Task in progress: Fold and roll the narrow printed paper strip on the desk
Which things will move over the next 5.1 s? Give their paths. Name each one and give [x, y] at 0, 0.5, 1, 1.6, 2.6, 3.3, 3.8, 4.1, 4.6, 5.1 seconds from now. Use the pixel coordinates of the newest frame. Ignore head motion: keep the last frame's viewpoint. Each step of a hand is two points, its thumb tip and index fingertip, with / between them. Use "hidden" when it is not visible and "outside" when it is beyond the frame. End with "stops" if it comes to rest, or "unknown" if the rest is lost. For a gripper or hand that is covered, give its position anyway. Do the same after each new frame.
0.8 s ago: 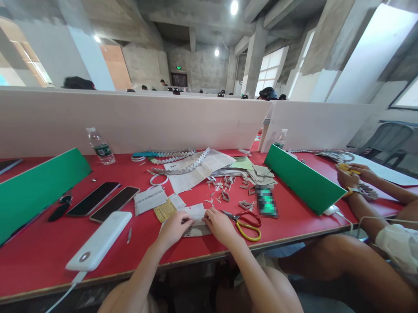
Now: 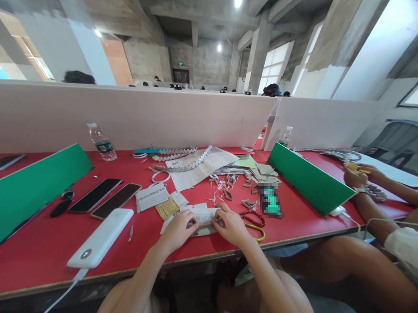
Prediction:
narrow printed paper strip: [205, 223] [204, 220] [212, 198] [203, 218] [208, 219] [209, 220] [210, 221] [210, 220] [205, 219] [208, 216]
white printed paper sheet: [197, 209] [197, 209] [193, 216] [173, 207] stops
left hand: [202, 222]/[196, 227] [197, 225]/[199, 212] [189, 220]/[187, 206] [199, 224]/[199, 215] [203, 231]/[204, 216] [203, 231]/[206, 217] [202, 231]/[205, 214] [202, 231]/[203, 215] [204, 231]/[203, 216] [203, 222]/[205, 218]
right hand: [214, 222]/[216, 222] [215, 215]/[215, 216] [227, 204]/[226, 207] [215, 226]/[212, 227] [285, 202]/[273, 199] [282, 196]/[275, 201] [281, 194]/[276, 193] [256, 197]/[254, 193] [209, 226]/[207, 222] [215, 219]/[217, 223]

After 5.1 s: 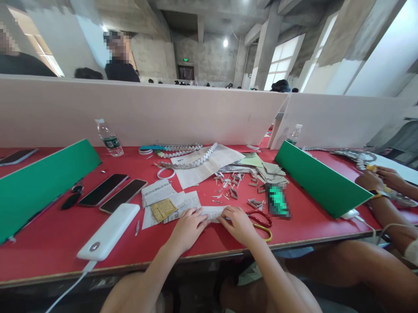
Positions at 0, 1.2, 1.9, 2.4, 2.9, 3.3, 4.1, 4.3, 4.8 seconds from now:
left hand: [208, 220]/[210, 216] [207, 207]/[209, 210] [220, 229]/[216, 210] [220, 229]/[217, 211] [220, 228]/[217, 210] [220, 229]/[217, 210] [211, 217]/[215, 211] [210, 223]/[214, 213] [209, 234]/[212, 217]
right hand: [220, 217]/[222, 221] [220, 207]/[222, 208] [220, 205]/[222, 206] [245, 194]/[244, 194] [267, 195]/[285, 192] [267, 196]/[283, 193] [218, 220]/[213, 218] [216, 222]/[212, 221] [216, 220]/[213, 218]

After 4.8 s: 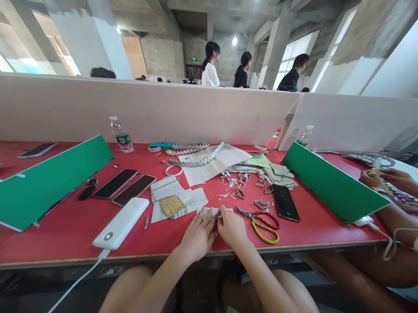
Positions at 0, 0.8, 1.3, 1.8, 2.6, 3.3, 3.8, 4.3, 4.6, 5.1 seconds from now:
left hand: [215, 231]/[218, 215] [218, 231]/[219, 214] [218, 231]/[222, 218] [207, 228]/[213, 220] [204, 225]/[209, 219] [204, 215]/[206, 217] [205, 211]/[208, 212] [205, 211]/[206, 212] [205, 210]/[206, 211] [207, 210]/[211, 215]
right hand: [222, 218]/[220, 216] [236, 216]/[232, 218] [228, 217]/[226, 215] [228, 219]/[224, 218] [226, 219]/[223, 220] [223, 216]/[224, 219] [223, 211]/[224, 213] [222, 208]/[223, 212] stops

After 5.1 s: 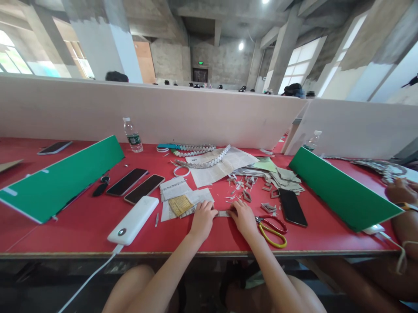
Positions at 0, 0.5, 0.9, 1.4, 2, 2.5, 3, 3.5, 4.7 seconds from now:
left hand: [214, 211]/[217, 216] [224, 231]/[221, 213] [227, 232]/[223, 213] [226, 233]/[224, 213] [227, 233]/[223, 214] [227, 232]/[224, 214] [226, 234]/[224, 217] [216, 235]/[216, 218] [206, 218]/[209, 214]
right hand: [230, 210]/[230, 211] [231, 210]/[230, 211] [230, 215]/[229, 216] [228, 214]/[227, 216] [239, 214]/[237, 216] [231, 212]/[229, 212] stops

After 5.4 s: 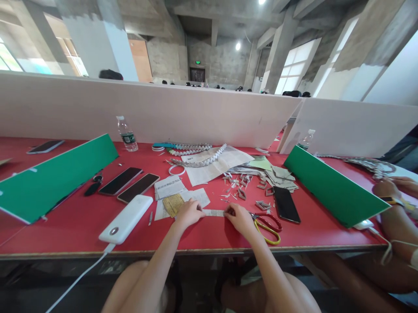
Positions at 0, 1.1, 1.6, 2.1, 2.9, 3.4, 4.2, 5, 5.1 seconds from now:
left hand: [203, 213]/[200, 213] [215, 215]/[216, 217] [215, 212]/[217, 215] [215, 209]/[216, 213] [214, 206]/[215, 209] [214, 207]/[215, 208] [215, 211]/[216, 213] [218, 223]/[220, 211] [218, 223]/[220, 211]

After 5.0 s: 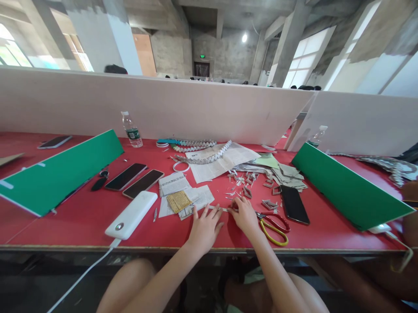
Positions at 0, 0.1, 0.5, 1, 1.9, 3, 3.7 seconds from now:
narrow printed paper strip: [224, 210] [224, 210] [227, 210] [224, 211] [227, 217] [227, 232] [219, 204]
left hand: [223, 221]/[224, 209] [223, 222]/[225, 209] [222, 221]/[225, 209] [218, 216]/[223, 214] [228, 217]/[227, 222] [224, 230]/[221, 236] [212, 200]/[210, 212]
right hand: [230, 208]/[232, 207] [233, 209]/[234, 208] [241, 210]/[241, 211] [231, 210]/[227, 212] [236, 204]/[230, 225] [227, 230]/[226, 238] [230, 201]/[229, 212]

